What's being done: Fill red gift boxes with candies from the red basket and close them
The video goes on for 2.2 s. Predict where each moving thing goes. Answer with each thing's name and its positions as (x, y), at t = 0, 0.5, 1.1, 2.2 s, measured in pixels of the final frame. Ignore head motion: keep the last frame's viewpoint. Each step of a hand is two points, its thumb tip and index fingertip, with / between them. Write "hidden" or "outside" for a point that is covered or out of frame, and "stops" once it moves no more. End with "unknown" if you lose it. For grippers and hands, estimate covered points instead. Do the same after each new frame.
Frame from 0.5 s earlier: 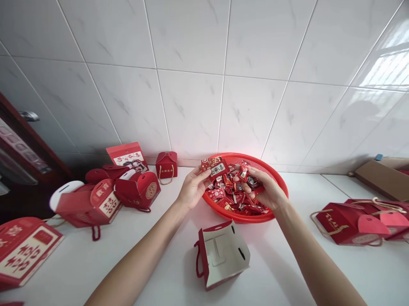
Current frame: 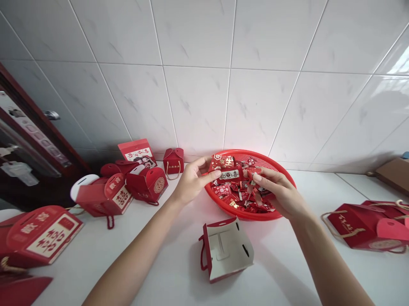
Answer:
bunch of flat red candy packets: (225, 167) (228, 210) (224, 254) (226, 246)
handful of small red wrapped candies: (253, 175) (268, 225) (267, 273) (264, 273)
open red gift box with white interior: (227, 249) (227, 249) (233, 258) (230, 255)
left hand: (226, 174)/(223, 163) (224, 212)/(229, 195) (215, 242)/(222, 261) (213, 252)/(235, 238)
right hand: (251, 176)/(248, 181) (251, 229)/(249, 239) (264, 283)/(265, 304) (256, 280)/(254, 297)

